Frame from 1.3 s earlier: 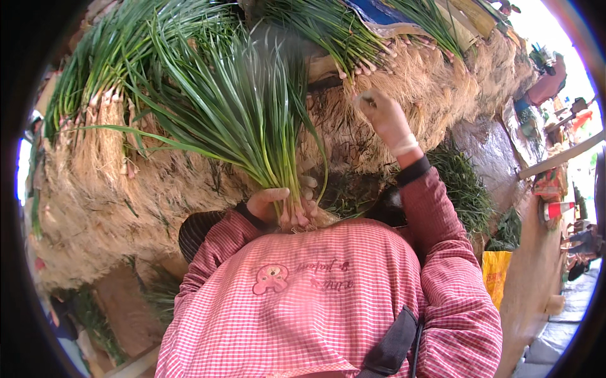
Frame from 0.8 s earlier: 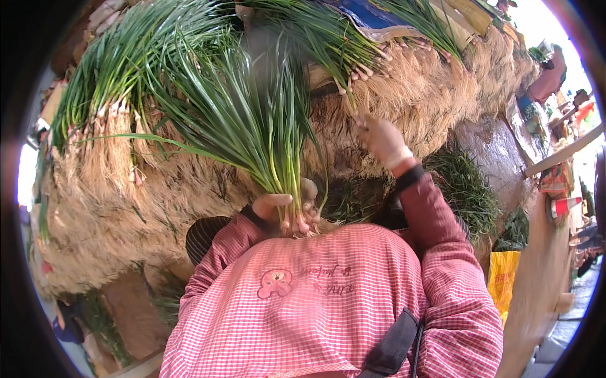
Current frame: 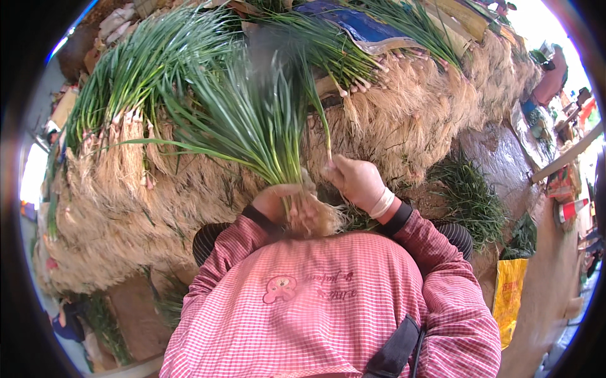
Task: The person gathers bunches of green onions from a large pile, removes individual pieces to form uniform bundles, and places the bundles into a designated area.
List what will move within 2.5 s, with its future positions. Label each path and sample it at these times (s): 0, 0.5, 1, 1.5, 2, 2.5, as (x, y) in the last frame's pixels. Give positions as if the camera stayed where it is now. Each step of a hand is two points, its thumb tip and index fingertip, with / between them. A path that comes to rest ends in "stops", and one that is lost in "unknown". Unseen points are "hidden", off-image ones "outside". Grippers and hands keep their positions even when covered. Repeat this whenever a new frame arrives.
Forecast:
bunch of green onions: (263, 137) (257, 130) (251, 130) (252, 138) (258, 143) (253, 152)
single green onion: (324, 64) (326, 59) (292, 115) (303, 127) (310, 131) (298, 136)
left hand: (298, 184)/(314, 176) (286, 172)/(295, 154) (284, 165)/(293, 152) (278, 181)/(289, 170) (278, 185)/(294, 181) (273, 191)/(291, 186)
right hand: (322, 175)/(331, 169) (342, 90)/(346, 90) (313, 150)/(310, 138) (301, 140)/(299, 141) (319, 157)/(308, 148) (310, 145)/(305, 150)

